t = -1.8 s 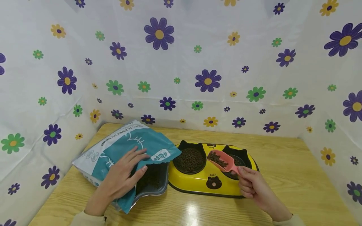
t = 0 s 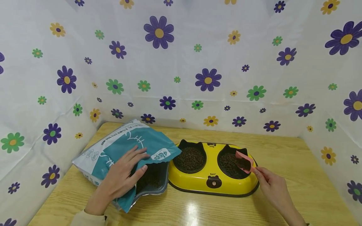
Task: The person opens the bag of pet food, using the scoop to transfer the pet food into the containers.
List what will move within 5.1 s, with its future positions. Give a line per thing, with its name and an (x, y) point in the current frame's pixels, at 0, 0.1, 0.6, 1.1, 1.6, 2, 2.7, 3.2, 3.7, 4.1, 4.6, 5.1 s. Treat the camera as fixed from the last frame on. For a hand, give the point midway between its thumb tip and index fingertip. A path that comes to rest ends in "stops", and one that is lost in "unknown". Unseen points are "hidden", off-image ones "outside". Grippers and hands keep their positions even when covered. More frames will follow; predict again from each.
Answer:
pink plastic scoop: (245, 162) (245, 162) (246, 162) (247, 160) (227, 162) (197, 174) (162, 181) (159, 177) (154, 178) (153, 179) (152, 179) (156, 177)
right hand: (243, 166) (244, 166) (243, 167) (245, 166) (231, 170) (203, 181) (166, 182) (160, 178) (156, 179) (156, 180) (156, 179) (164, 182)

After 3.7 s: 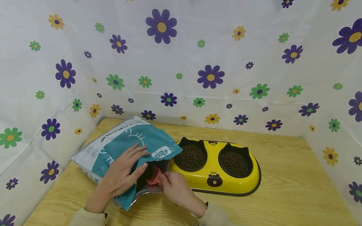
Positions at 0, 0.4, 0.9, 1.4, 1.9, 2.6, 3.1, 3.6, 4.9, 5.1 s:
pink plastic scoop: (155, 176) (154, 177) (152, 177) (157, 175) (156, 174) (166, 178) (185, 173) (201, 170) (246, 161) (247, 161)
right hand: (156, 177) (156, 178) (156, 177) (165, 180) (165, 179) (175, 183) (193, 180) (205, 177) (246, 169) (246, 170)

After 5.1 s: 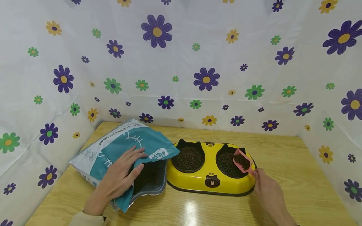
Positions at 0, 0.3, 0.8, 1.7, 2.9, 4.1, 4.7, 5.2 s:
pink plastic scoop: (244, 161) (243, 162) (242, 163) (246, 159) (176, 181) (157, 167) (156, 171) (154, 176)
right hand: (243, 170) (243, 172) (241, 172) (244, 166) (185, 185) (158, 173) (157, 176) (155, 175)

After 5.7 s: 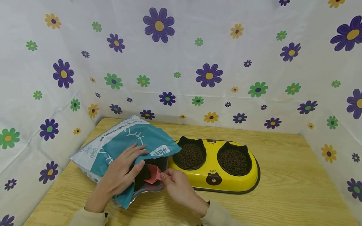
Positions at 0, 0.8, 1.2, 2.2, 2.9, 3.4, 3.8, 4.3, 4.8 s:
pink plastic scoop: (153, 174) (151, 176) (150, 177) (156, 176) (167, 174) (196, 168) (220, 162) (241, 159) (246, 159)
right hand: (156, 172) (154, 174) (155, 177) (167, 180) (178, 179) (203, 175) (224, 171) (242, 168) (246, 167)

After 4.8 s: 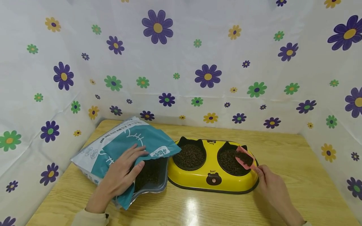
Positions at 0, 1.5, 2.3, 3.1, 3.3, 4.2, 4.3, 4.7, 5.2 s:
pink plastic scoop: (246, 159) (247, 158) (195, 177) (159, 165) (158, 165) (153, 175) (151, 176) (151, 178) (155, 177)
right hand: (246, 167) (247, 168) (203, 182) (162, 173) (161, 173) (154, 176) (153, 175) (156, 177) (164, 178)

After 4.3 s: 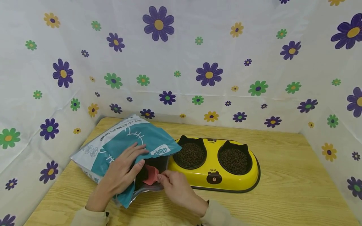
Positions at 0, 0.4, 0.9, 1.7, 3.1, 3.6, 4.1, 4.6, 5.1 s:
pink plastic scoop: (152, 175) (151, 177) (155, 175) (184, 172) (243, 158) (251, 156) (271, 162) (271, 170) (269, 171)
right hand: (154, 174) (157, 175) (165, 176) (194, 176) (242, 166) (249, 166) (264, 170) (262, 178) (259, 186)

